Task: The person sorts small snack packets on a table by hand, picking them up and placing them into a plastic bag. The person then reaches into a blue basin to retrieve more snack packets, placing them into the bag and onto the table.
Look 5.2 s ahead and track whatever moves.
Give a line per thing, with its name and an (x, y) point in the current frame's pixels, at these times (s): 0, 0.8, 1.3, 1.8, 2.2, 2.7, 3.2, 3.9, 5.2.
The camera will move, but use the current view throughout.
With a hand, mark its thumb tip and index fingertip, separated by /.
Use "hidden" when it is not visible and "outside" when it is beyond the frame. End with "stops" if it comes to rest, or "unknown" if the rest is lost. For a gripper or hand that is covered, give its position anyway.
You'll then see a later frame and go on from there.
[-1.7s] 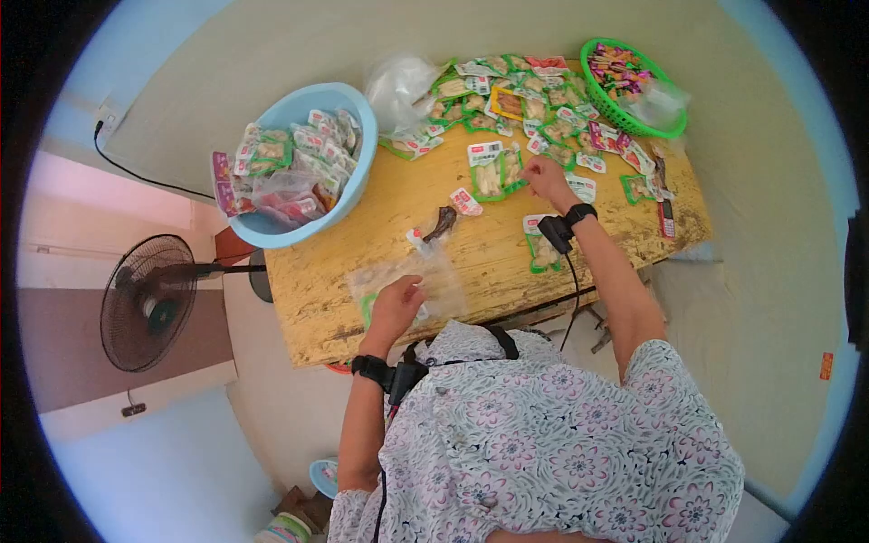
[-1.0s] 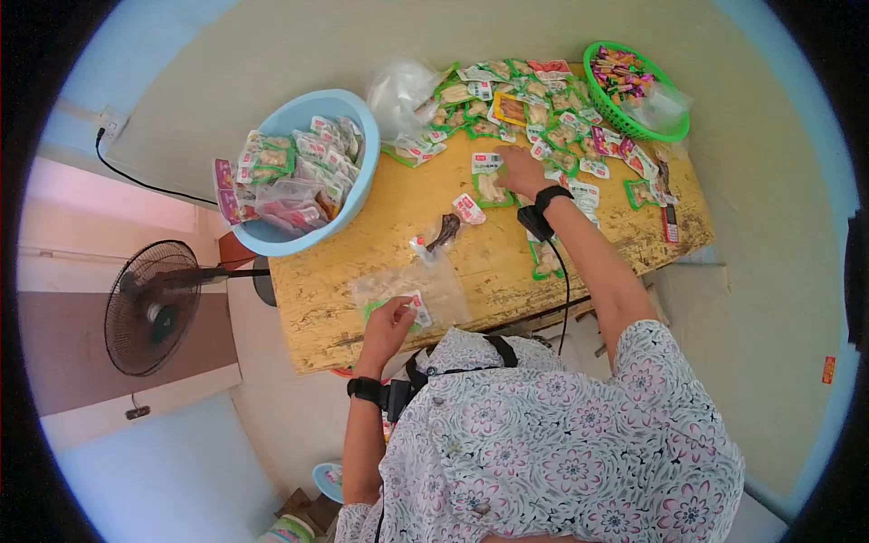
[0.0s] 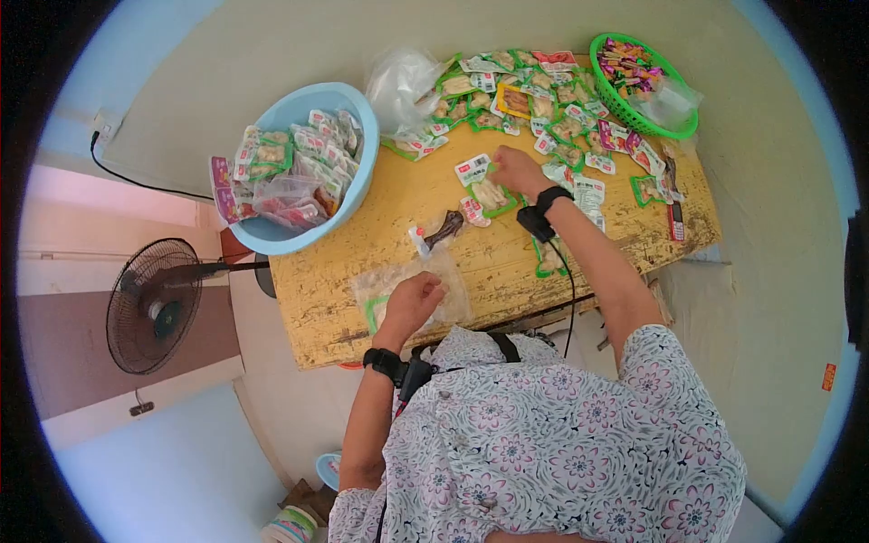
clear zip bag: (410, 291) (411, 294) (408, 295) (398, 302) (394, 303) (398, 286) (401, 280) (398, 278) (399, 286)
green snack packet with white label: (483, 186) (496, 210) (498, 266) (438, 273) (399, 287) (383, 279) (387, 269) stops
green snack packet with white label: (383, 310) (382, 311) (382, 314) (381, 321) (375, 323) (388, 310) (400, 298) (397, 299) (409, 303)
left hand: (442, 289)/(436, 285) (463, 277)/(436, 291) (443, 302)/(434, 307) (444, 301)/(437, 306) (445, 307)/(440, 304) (396, 310)/(390, 302) (387, 316)/(366, 289) (385, 315)/(379, 283) (404, 293)/(392, 282)
right hand: (494, 175)/(498, 161) (500, 190)/(504, 181) (528, 262)/(522, 243) (469, 282)/(465, 271) (436, 292)/(425, 288) (419, 284)/(417, 280) (418, 267)/(429, 269) (421, 276)/(433, 274) (436, 302)/(439, 297)

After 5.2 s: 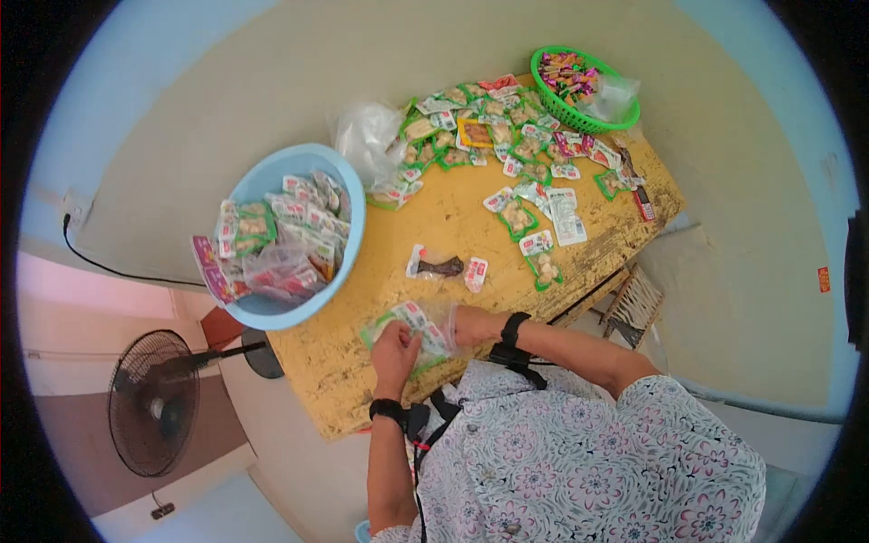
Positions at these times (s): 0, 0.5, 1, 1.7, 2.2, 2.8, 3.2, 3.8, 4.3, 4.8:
clear zip bag: (411, 334) (417, 332) (417, 332) (419, 319) (423, 320) (420, 322) (423, 318) (423, 324) stops
green snack packet with white label: hidden hidden (422, 119) (418, 132) (428, 201) (435, 247) stops
green snack packet with white label: hidden hidden hidden hidden (505, 123) (512, 134) (483, 159) (480, 220) stops
green snack packet with white label: hidden hidden hidden hidden (425, 133) (425, 133) (425, 133) (416, 127) (408, 122) (478, 181)
bundle of clear plastic bags: (368, 141) (368, 141) (368, 141) (368, 141) (368, 141) (368, 141) (368, 141) (368, 141) (368, 141) (418, 169)
white-backed snack packet: hidden (439, 102) (439, 102) (438, 106) (453, 159) (451, 173) (451, 173) (451, 173) (451, 173) hidden
left hand: (419, 338)/(404, 332) (421, 339)/(409, 331) (420, 339)/(408, 325) (416, 329)/(407, 314) (419, 331)/(411, 315) (418, 328)/(411, 317) (419, 325)/(411, 314) (418, 330)/(409, 320) stops
right hand: (450, 341)/(451, 335) (459, 241)/(461, 250) (456, 144)/(450, 130) (431, 140)/(418, 123) (448, 203)/(435, 184) (499, 139)/(511, 128) (496, 159)/(493, 150) (434, 140)/(401, 119) (417, 132)/(402, 123) (494, 185)/(484, 175)

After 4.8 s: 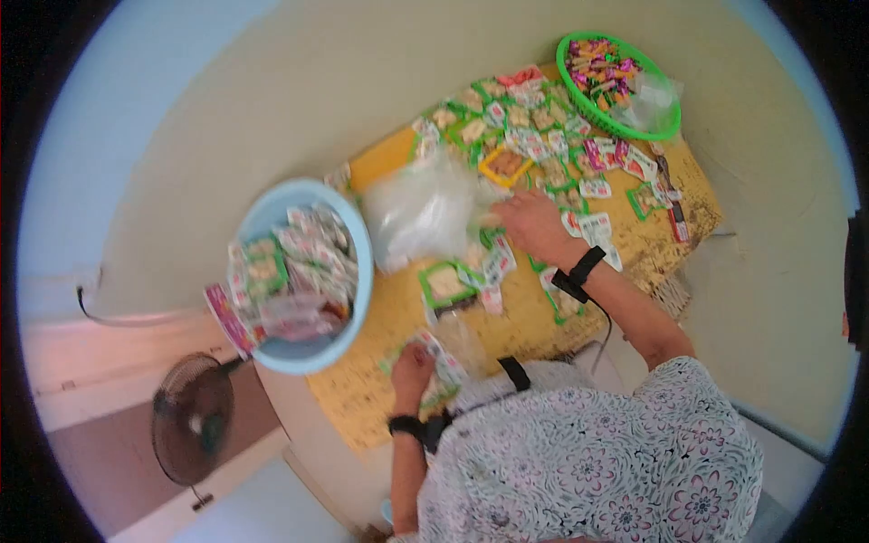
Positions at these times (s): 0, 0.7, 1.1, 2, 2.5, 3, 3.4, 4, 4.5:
clear zip bag: (434, 356) (430, 366) (428, 369) (426, 371) (426, 371) (428, 374) (432, 371) (425, 382) (431, 376)
green snack packet with white label: hidden (406, 356) (405, 358) (405, 363) (405, 363) (408, 367) (409, 367) (406, 382) (408, 376)
green snack packet with white label: hidden (438, 387) (436, 390) (419, 402) (419, 402) (421, 401) (423, 401) hidden hidden
green snack packet with white label: (494, 217) (527, 298) (527, 310) (468, 391) (465, 380) (506, 344) (503, 339) (475, 366) (519, 340)
left hand: (430, 358)/(422, 351) (427, 378)/(416, 361) (424, 389)/(416, 374) (464, 399)/(471, 389) (454, 395)/(461, 384) (451, 382)/(454, 375) (475, 369)/(458, 368) (454, 378)/(453, 363) (476, 368)/(453, 368)
right hand: (511, 226)/(500, 214) (548, 314)/(550, 274) (543, 313)/(546, 311) (498, 413)/(492, 397) (515, 388)/(495, 369) (528, 355)/(522, 347) (517, 347)/(512, 341) (516, 355)/(504, 339) (534, 340)/(530, 330)

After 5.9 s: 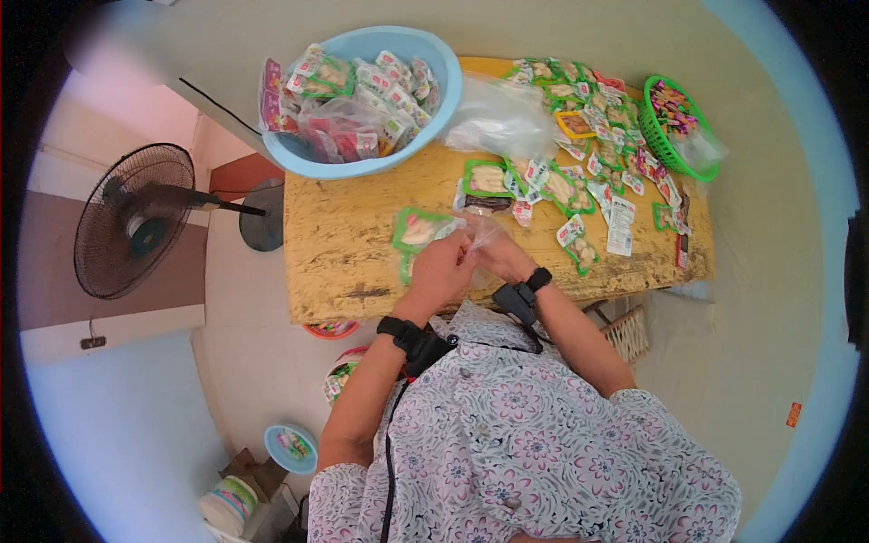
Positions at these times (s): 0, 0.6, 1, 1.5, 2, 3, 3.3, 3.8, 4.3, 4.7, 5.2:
clear zip bag: (441, 242) (447, 242) (450, 244) (449, 249) (450, 245) (445, 258) (444, 260) (452, 261) (449, 260) stops
green snack packet with white label: (493, 179) (493, 179) (489, 179) (495, 160) (519, 277) (443, 273) stops
left hand: (475, 255)/(465, 254) (455, 253)/(450, 256) (458, 257)/(453, 262) (458, 263)/(452, 269) (473, 267)/(466, 273) (469, 268)/(468, 264) (401, 260)/(385, 239) (427, 270)/(399, 236) stops
right hand: (457, 235)/(447, 227) (506, 242)/(499, 237) (502, 194)/(494, 169) (503, 175)/(506, 165) (534, 274)/(530, 256) (475, 275)/(464, 260) (469, 269)/(461, 254) (481, 259)/(479, 257) (475, 245)/(470, 238) (470, 245)/(468, 224) (482, 256)/(482, 258)

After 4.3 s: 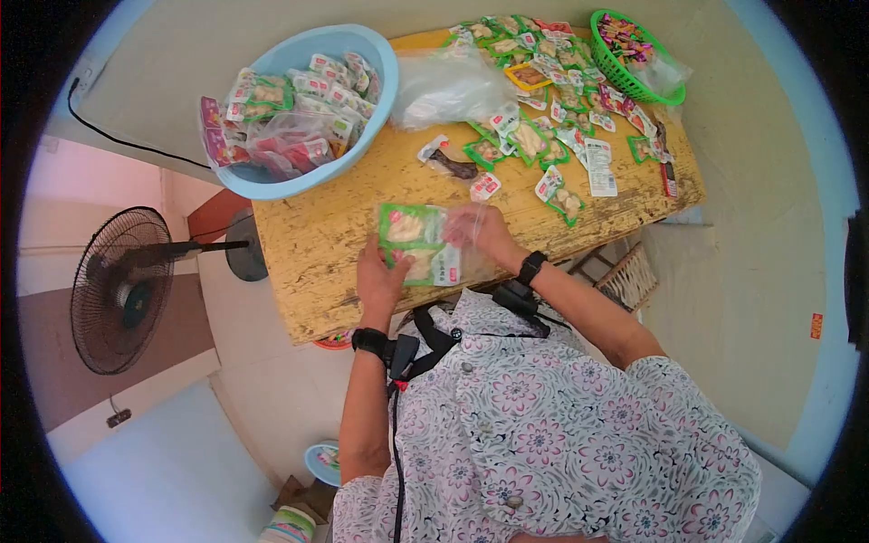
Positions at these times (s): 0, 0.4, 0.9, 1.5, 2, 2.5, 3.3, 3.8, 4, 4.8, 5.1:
clear zip bag: (430, 244) (423, 240) (426, 239) (426, 233) (435, 227) (433, 231) (439, 223) (437, 228) (428, 233) (419, 228) (423, 226)
green snack packet with white label: (521, 133) (521, 133) (521, 133) (521, 133) (523, 131) (524, 132) (504, 215) (475, 216) (447, 212) (405, 217) (406, 217)
left hand: (410, 262)/(376, 237) (413, 261)/(381, 233) (409, 260)/(379, 233) (414, 259)/(389, 235) (410, 259)/(382, 238) (412, 256)/(382, 235) (484, 233)/(455, 237) (473, 226)/(459, 230) (474, 226)/(463, 228) (467, 227)/(455, 228) (473, 225)/(464, 225)
right hand: (452, 222)/(445, 216) (447, 224)/(440, 203) (462, 232)/(463, 234) (448, 219)/(446, 223) (532, 136)/(534, 129) (518, 133)/(531, 112) (524, 212)/(516, 206) (499, 217)/(492, 215) (473, 213)/(467, 217) (460, 215)/(445, 209) (471, 215)/(456, 207)

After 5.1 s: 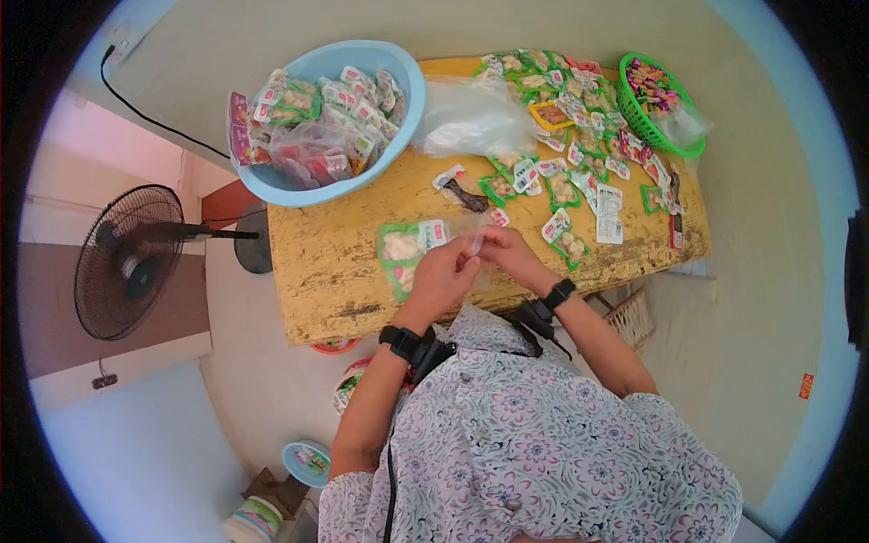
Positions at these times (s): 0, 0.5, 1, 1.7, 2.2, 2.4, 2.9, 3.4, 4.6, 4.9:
clear zip bag: (429, 254) (428, 253) (429, 253) (437, 258) (444, 260) (446, 258) (448, 255) (445, 254) stops
green snack packet with white label: (414, 242) (411, 241) (421, 243) (462, 260) (536, 249) (540, 250) (539, 258) (530, 262) (499, 249) (447, 250)
left hand: (476, 260)/(468, 258) (414, 281)/(407, 279) (423, 283)/(413, 281) (424, 283)/(412, 281) (423, 282)/(412, 280) (425, 281)/(412, 281) (502, 272)/(465, 276) (503, 272)/(470, 274) (482, 264)/(467, 270) (492, 266)/(478, 270)
right hand: (476, 248)/(463, 239) (450, 237)/(448, 231) (447, 234)/(451, 237) (493, 261)/(492, 261) (551, 256)/(556, 252) (554, 262)/(558, 238) (551, 263)/(581, 226) (546, 272)/(546, 256) (519, 256)/(518, 242) (477, 247)/(469, 241)

